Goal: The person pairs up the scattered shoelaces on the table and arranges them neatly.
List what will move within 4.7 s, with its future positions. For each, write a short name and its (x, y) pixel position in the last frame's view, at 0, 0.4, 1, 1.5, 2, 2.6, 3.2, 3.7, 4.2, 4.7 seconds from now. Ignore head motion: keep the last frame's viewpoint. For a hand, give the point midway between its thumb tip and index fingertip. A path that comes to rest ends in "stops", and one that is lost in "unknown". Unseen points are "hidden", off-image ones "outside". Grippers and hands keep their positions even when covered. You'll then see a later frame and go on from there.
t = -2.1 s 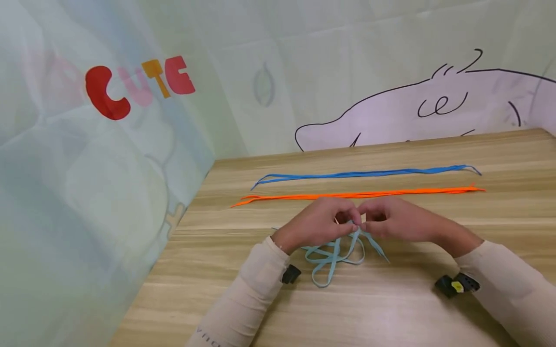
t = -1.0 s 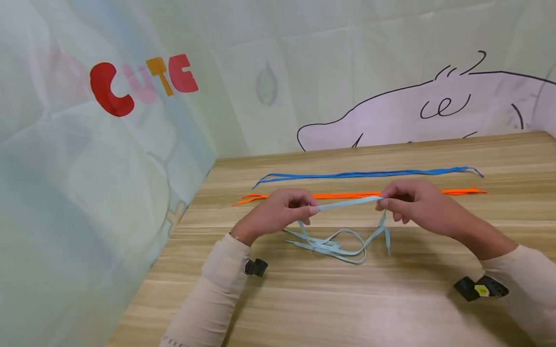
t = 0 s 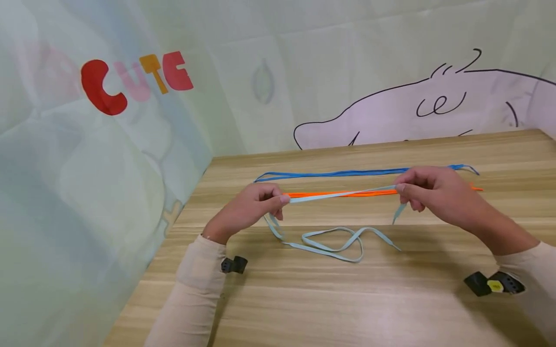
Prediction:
light blue shoelace: (328, 196) (333, 193) (338, 190) (344, 191) (348, 189) (351, 197) (352, 206) (352, 207) (354, 216) (353, 218)
left hand: (274, 205) (265, 203) (252, 200) (252, 196) (248, 194) (246, 199) (245, 207) (242, 208) (237, 213) (235, 217)
right hand: (385, 190) (390, 187) (399, 183) (418, 188) (428, 185) (440, 190) (441, 196) (440, 199) (448, 204) (452, 207)

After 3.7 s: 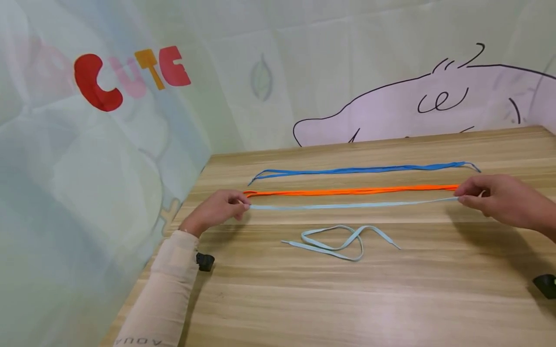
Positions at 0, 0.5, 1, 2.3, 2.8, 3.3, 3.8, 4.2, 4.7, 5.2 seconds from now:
light blue shoelace: (352, 205) (353, 215) stops
left hand: (240, 206) (236, 211) (234, 215) (240, 208) (260, 213) (278, 224) (295, 230) (303, 237) (302, 246) (300, 252)
right hand: (442, 197) (449, 203) (453, 206) (421, 201) (395, 205) (379, 199) (364, 211) (353, 221) (348, 230) (349, 236)

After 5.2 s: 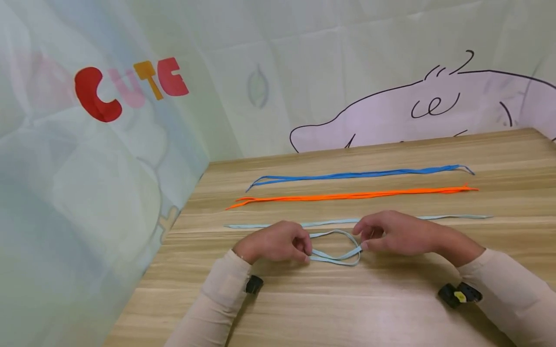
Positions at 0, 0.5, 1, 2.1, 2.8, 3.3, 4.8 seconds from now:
light blue shoelace: (323, 233) (322, 234) (323, 234) (329, 226) (335, 233) (342, 228) (342, 226)
left hand: (298, 257) (294, 259) (297, 261) (296, 254) (291, 231) (275, 211) (254, 200)
right hand: (346, 240) (351, 249) (354, 251) (362, 230) (370, 203) (381, 189) (403, 187)

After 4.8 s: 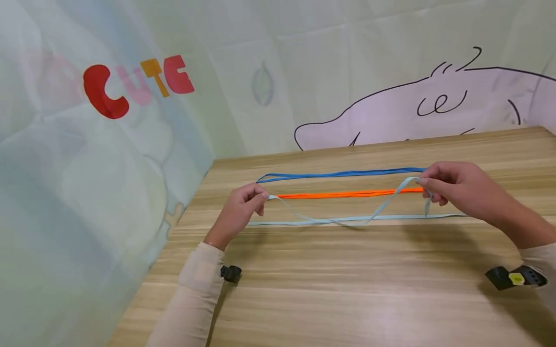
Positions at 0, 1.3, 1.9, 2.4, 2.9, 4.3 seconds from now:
light blue shoelace: (346, 224) (351, 217) (355, 210) (357, 213) (359, 218) hidden
left hand: (259, 197) (248, 206) (247, 212) (248, 217) (249, 220) unknown
right hand: (408, 184) (432, 191) (448, 191) (453, 198) (455, 206) unknown

